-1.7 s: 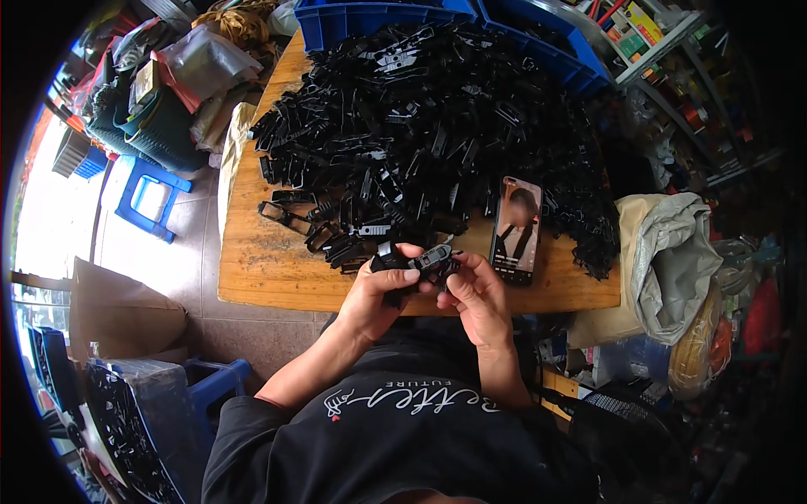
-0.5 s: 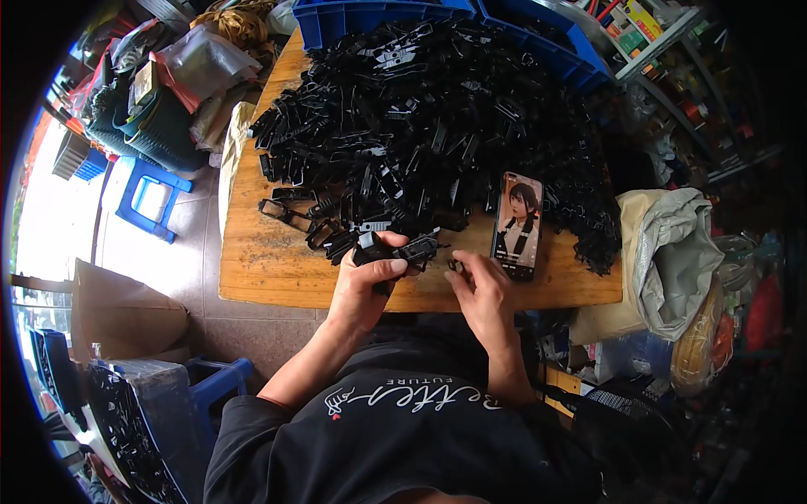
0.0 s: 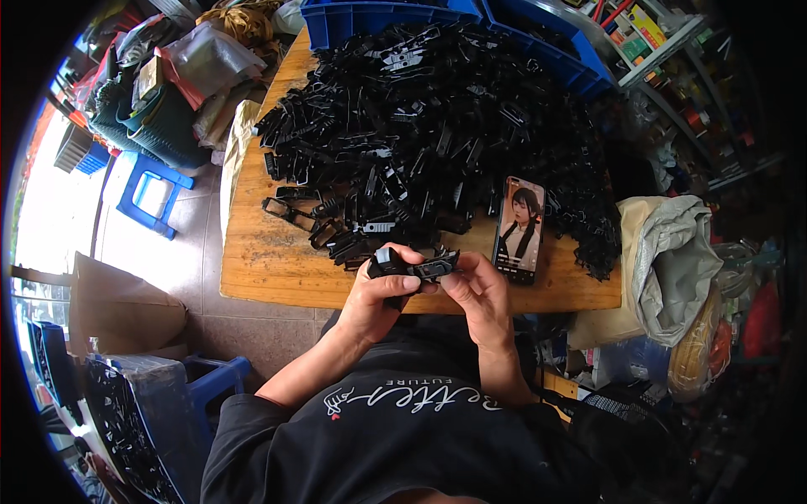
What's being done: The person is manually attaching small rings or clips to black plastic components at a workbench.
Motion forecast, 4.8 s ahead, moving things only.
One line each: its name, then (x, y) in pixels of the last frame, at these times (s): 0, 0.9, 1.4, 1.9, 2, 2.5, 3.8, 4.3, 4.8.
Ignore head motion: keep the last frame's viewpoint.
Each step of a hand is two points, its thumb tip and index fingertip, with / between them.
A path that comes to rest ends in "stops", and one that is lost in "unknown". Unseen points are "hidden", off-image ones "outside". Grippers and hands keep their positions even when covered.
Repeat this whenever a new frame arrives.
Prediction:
stack of black plastic components: (411, 266) (396, 250) (386, 255) (379, 244) (387, 253) (396, 266) (383, 262) hidden hidden
black plastic frame piece: hidden (426, 255) (430, 262) (434, 271) (429, 273) (432, 278) (420, 273) hidden hidden
left hand: (411, 283)/(412, 255) (402, 265)/(402, 236) (397, 265)/(395, 239) (381, 260)/(382, 229) (395, 270)/(398, 237) (408, 278)/(410, 244) (397, 273)/(391, 241) (477, 281)/(455, 205) (368, 156)/(371, 132)
right hand: (447, 277)/(444, 265) (474, 261)/(475, 256) (437, 246)/(449, 221) (435, 278)/(436, 254) (436, 280)/(430, 251) (438, 284)/(431, 257) (423, 286)/(420, 269) (464, 241)/(442, 214) (596, 6)/(576, 14)

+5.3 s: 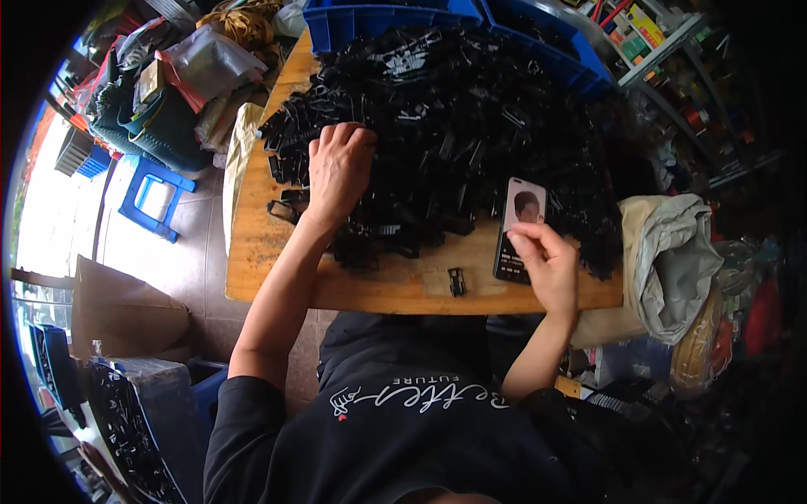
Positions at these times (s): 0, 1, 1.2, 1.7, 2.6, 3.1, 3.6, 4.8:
small black clip: (456, 281) (444, 267) (453, 267) (455, 245) hidden hidden hidden hidden
stack of black plastic components: hidden (398, 242) (409, 248) (437, 253) (411, 242) (413, 243) (440, 248) (308, 228)
left hand: (368, 149)/(368, 136) (381, 239)/(394, 223) (385, 236)/(396, 224) (427, 260)/(432, 235) (397, 252)/(401, 228) (397, 251)/(402, 229) (409, 254)/(413, 225) (271, 221)/(299, 215)
right hand: (514, 238)/(513, 227) (444, 279)/(450, 271) (449, 272)/(460, 269) (468, 239)/(477, 237) (505, 124)/(509, 106) (448, 251)/(452, 235) (468, 255)/(474, 245) (362, 198)/(363, 186)

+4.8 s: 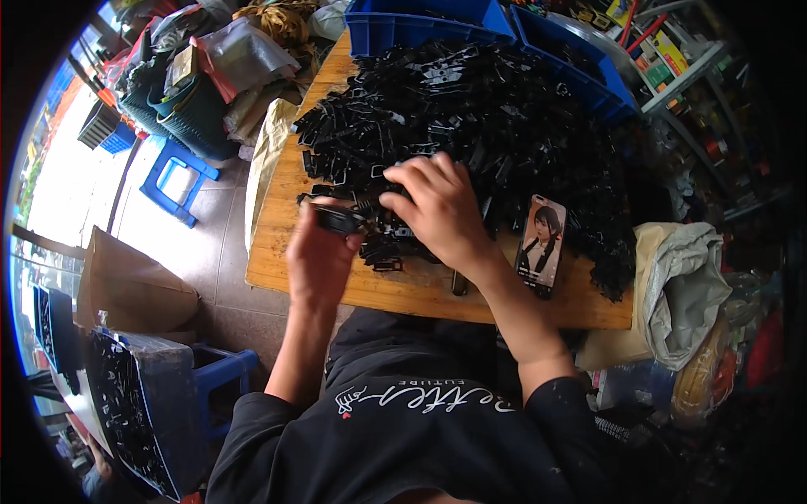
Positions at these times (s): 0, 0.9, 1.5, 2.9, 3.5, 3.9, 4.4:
stack of black plastic components: (340, 219) (451, 284) (455, 282) (461, 268) (457, 275) (406, 237) (439, 268)
small black clip: hidden hidden (588, 292) (478, 280) (486, 271) hidden hidden
left hand: (305, 208)/(333, 206) (448, 291)/(458, 271) (453, 290)/(462, 273) (466, 279)/(464, 253) (467, 290)/(471, 259) (411, 242)/(412, 218) (438, 287)/(455, 252)
right hand: (395, 197)/(398, 185) (606, 298)/(616, 290) (588, 299)/(593, 298) (487, 278)/(488, 274) (488, 273)/(500, 265) (459, 290)/(473, 275) (482, 286)/(478, 284)

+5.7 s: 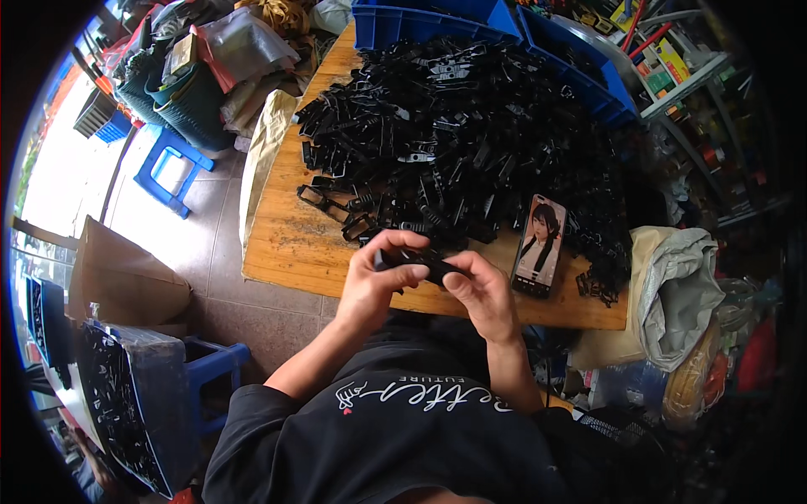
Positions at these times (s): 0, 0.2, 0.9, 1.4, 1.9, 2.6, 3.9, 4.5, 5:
stack of black plastic components: (414, 262) (359, 241) (451, 271) (453, 268) (452, 261) (452, 267) (453, 274) (441, 272) (439, 262)
small black clip: hidden hidden hidden (579, 287) (527, 272) (484, 263) hidden hidden hidden
left hand: (421, 266)/(418, 239) (334, 222)/(354, 219) (452, 285)/(443, 267) (452, 280)/(455, 260) (452, 277)/(452, 254) (461, 281)/(460, 261) (453, 283)/(460, 261) (451, 278)/(439, 257) (445, 260)/(442, 235)
right hand: (446, 279)/(450, 261) (397, 242)/(400, 211) (552, 270)/(558, 259) (576, 290)/(586, 283) (538, 276)/(544, 269) (488, 263)/(501, 259) (495, 279)/(499, 272) (485, 288)/(473, 267) (446, 289)/(452, 247)

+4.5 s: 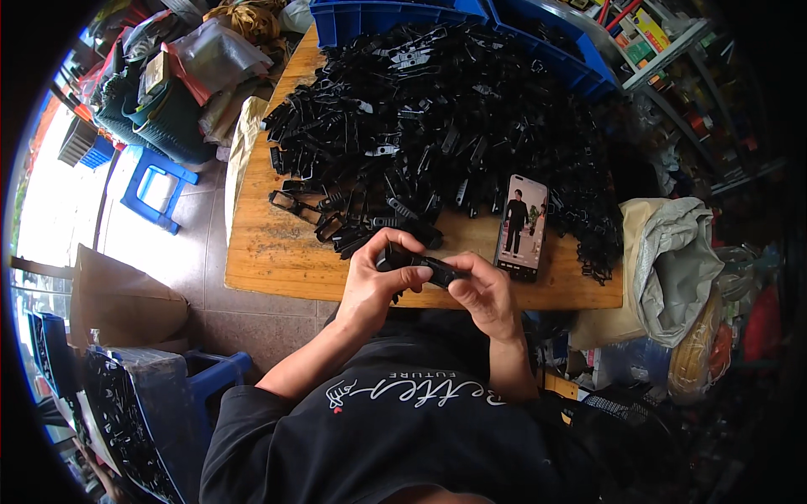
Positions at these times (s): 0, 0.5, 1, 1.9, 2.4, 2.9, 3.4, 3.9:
stack of black plastic components: (416, 265) (412, 255) (505, 193) hidden hidden hidden hidden hidden
long black plastic component: hidden hidden hidden (381, 183) (407, 288) (407, 279) (421, 279) (463, 319)
small black clip: hidden hidden hidden hidden hidden (577, 271) (513, 244) (576, 308)
left hand: (427, 270)/(414, 250) (417, 253)/(413, 227) (434, 192)/(432, 151) (369, 193)/(373, 175) (416, 305)/(433, 263) (432, 287)/(437, 268) (428, 273)/(427, 249) (457, 304)/(463, 297)
right hand: (462, 278)/(449, 256) (421, 282)/(426, 238) (537, 180)/(500, 160) (609, 269)/(605, 259) (592, 273)/(597, 265) (575, 278)/(578, 273) (515, 262)/(516, 247) (572, 330)/(576, 314)

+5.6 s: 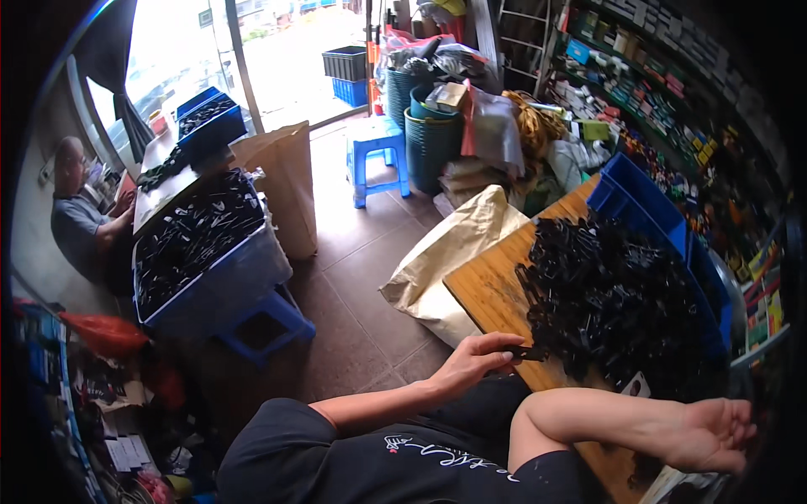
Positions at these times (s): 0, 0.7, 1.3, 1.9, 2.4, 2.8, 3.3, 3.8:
long black plastic component: (525, 353) (516, 351) (524, 343) (509, 316) (550, 343) (585, 419) (579, 410) (573, 402)
left hand: (511, 355)/(523, 341) (500, 351)/(510, 339) (523, 351)/(538, 303) (501, 325)/(507, 295) (537, 346)/(548, 329) (572, 411)/(582, 405) unknown

